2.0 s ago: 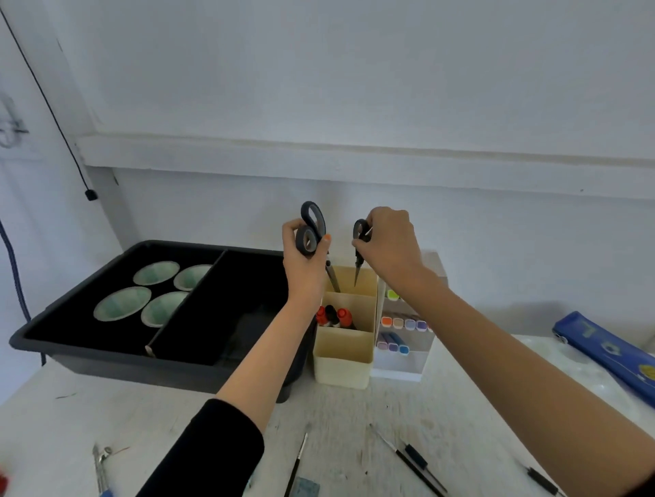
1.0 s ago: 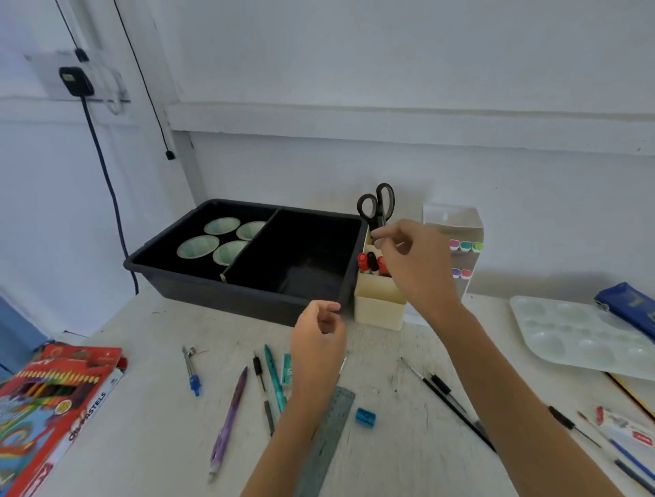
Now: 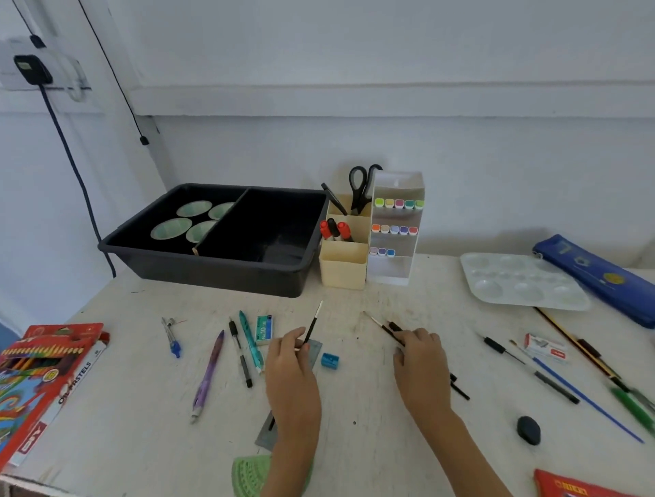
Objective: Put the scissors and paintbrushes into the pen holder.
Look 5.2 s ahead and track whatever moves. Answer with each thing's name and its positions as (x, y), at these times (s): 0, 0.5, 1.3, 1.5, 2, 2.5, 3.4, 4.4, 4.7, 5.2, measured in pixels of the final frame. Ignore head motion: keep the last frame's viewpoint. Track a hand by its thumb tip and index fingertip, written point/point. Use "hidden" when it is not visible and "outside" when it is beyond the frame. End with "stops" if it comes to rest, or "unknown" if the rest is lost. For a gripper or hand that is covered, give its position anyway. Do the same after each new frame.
large black scissors: (361, 190) (361, 190) (361, 190) (361, 190) (361, 190) (361, 190) (361, 190) (351, 183) (339, 184) (341, 185)
thin black paintbrush: (305, 340) (384, 327) (474, 387) (465, 376) (356, 237) (322, 138) hidden hidden hidden hidden
long black paintbrush: (404, 344) (435, 346) (583, 400) (566, 374) (422, 227) (368, 126) (361, 157) hidden hidden hidden
blue paintbrush: (581, 395) (581, 395) (540, 375) (533, 359) (409, 229) (363, 135) hidden hidden hidden hidden
left hand: (304, 343)/(301, 326) (375, 332)/(375, 311) (469, 358)/(465, 338) (457, 347)/(454, 332) (357, 230)/(353, 212) (330, 145)/(323, 133) (353, 176)/(345, 148) (337, 179)/(334, 183) (321, 179)/(323, 180) (305, 199)/(310, 189)
right hand: (400, 364)/(395, 347) (431, 341)/(426, 329) (567, 377)/(563, 371) (548, 360)/(539, 348) (409, 220)/(404, 215) (355, 138)/(359, 135) (361, 155)/(357, 150) (349, 164)/(353, 162) (327, 156)/(338, 168) (346, 147)/(335, 145)

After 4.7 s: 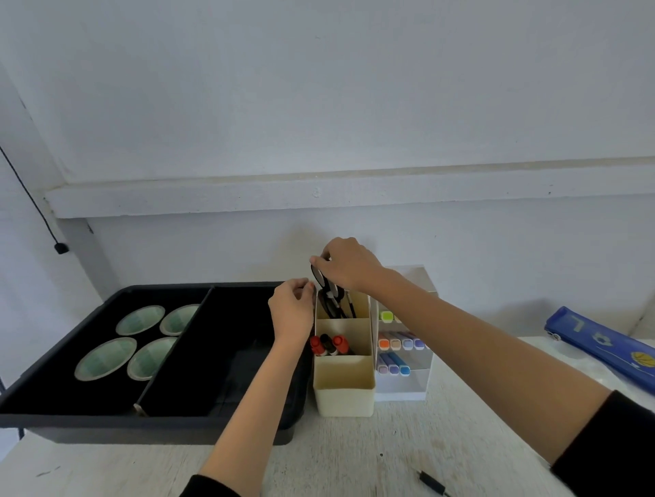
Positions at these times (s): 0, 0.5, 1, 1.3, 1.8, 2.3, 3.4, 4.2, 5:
black ballpoint pen: (436, 487) (436, 487) (436, 487) (436, 487) (436, 487) (436, 487) outside outside (374, 380)
black ballpoint pen: (581, 488) (581, 488) (581, 488) (581, 488) (581, 488) (581, 488) outside (463, 456) (326, 378)
left hand: (307, 282)/(308, 280) (294, 325)/(300, 310) outside/(305, 492) outside outside outside outside (485, 449)/(489, 421) (323, 379)/(322, 367)
right hand: (312, 255)/(325, 264) (344, 260)/(328, 256) (334, 474)/(317, 477) outside outside outside/(478, 480) outside (579, 474)/(583, 459) (368, 386)/(367, 357)

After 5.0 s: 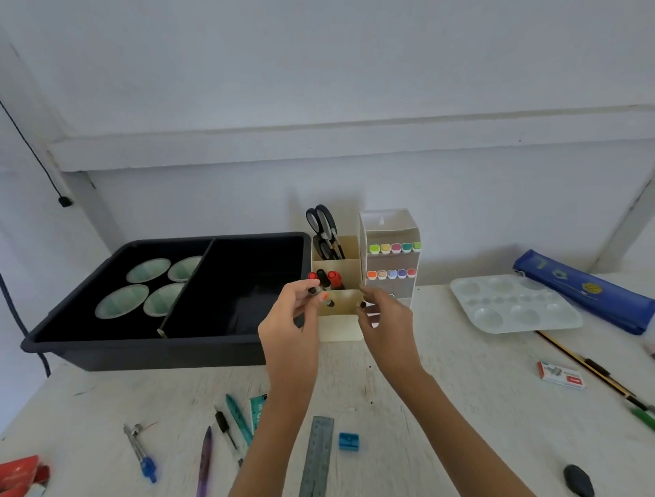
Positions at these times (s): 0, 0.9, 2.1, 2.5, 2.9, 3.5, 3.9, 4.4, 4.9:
black ballpoint pen: (323, 295) (346, 308) stops
black ballpoint pen: (231, 441) (231, 441) (405, 387) (566, 394) (591, 397) (446, 341) (329, 308) (316, 302) (325, 311)
black ballpoint pen: (620, 384) (620, 384) (620, 384) (620, 384) (635, 403) (528, 320) (425, 280) (333, 301) (335, 309)
left hand: (321, 293)/(320, 281) (290, 404)/(291, 386) (423, 399)/(405, 372) (567, 399)/(568, 377) (592, 399)/(586, 374) (448, 348)/(433, 326) (329, 317)/(314, 297) (315, 311)/(329, 291) (377, 340)/(372, 319)
right hand: (358, 308)/(358, 286) (327, 386)/(316, 375) (482, 417)/(464, 398) outside outside (568, 314)/(572, 300) (444, 278)/(444, 260) (330, 300)/(327, 281) (391, 321)/(393, 300)

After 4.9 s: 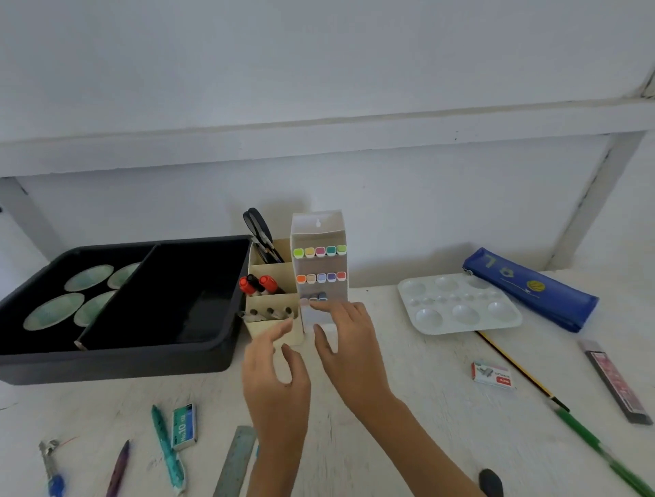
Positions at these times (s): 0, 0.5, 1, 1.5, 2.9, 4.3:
white eraser with red label: (492, 375) (492, 375) (487, 373) (358, 352) hidden (312, 315)
left hand: (289, 347)/(286, 325) (391, 378)/(377, 348) (388, 384)/(376, 349) (328, 290)/(331, 271) (308, 228)/(317, 218) (141, 458)/(130, 432)
right hand: (310, 326)/(313, 304) (474, 371)/(499, 360) (470, 369)/(506, 362) (344, 363)/(357, 338) (301, 326)/(304, 303) (168, 453)/(177, 401)

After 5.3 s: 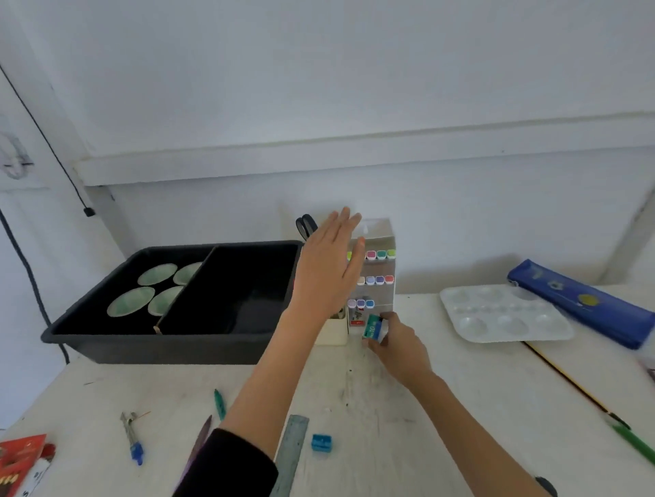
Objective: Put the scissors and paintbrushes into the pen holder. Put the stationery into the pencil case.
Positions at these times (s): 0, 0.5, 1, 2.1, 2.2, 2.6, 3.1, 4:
blue pencil case: (582, 302) (582, 302) (582, 302) (582, 302) (582, 302) (585, 296) (594, 301) (642, 379)
left hand: (362, 237)/(359, 214) (374, 242)/(373, 229) (371, 241)/(372, 230) (417, 245)/(420, 236) (471, 271)/(478, 262) (548, 323)/(559, 313) (611, 321)/(623, 317) outside/(633, 347)
right hand: (366, 336)/(378, 316) (377, 327)/(381, 311) (374, 326)/(382, 308) (490, 343)/(477, 328) (534, 341)/(520, 325) (622, 326)/(615, 313) (645, 320)/(641, 322) outside

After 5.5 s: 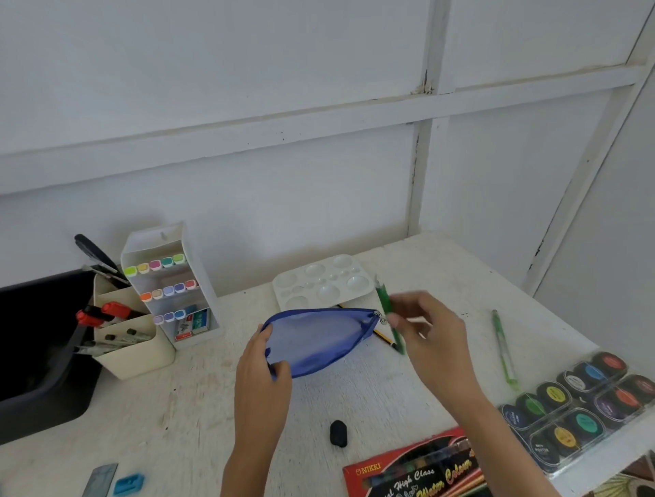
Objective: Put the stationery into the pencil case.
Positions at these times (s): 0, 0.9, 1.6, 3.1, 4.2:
blue pencil case: (318, 339) (283, 350) (333, 340) (378, 333) (286, 374)
dark green mechanical pencil: (389, 314) (294, 355) stops
yellow and black pencil: (380, 336) (378, 321) (337, 350) stops
light green mechanical pencil: (505, 348) (505, 348) (505, 348) (479, 312) (288, 384)
black oval eraser: (339, 433) (339, 433) (339, 433) hidden (311, 411)
left hand: (278, 358)/(268, 323) (250, 373)/(233, 339) (303, 359)/(284, 324) (355, 348)/(333, 310) (266, 403)/(224, 368)
right hand: (391, 313)/(385, 302) (397, 325)/(391, 322) (407, 306)/(389, 296) (483, 320)/(486, 297) (303, 421)/(295, 403)

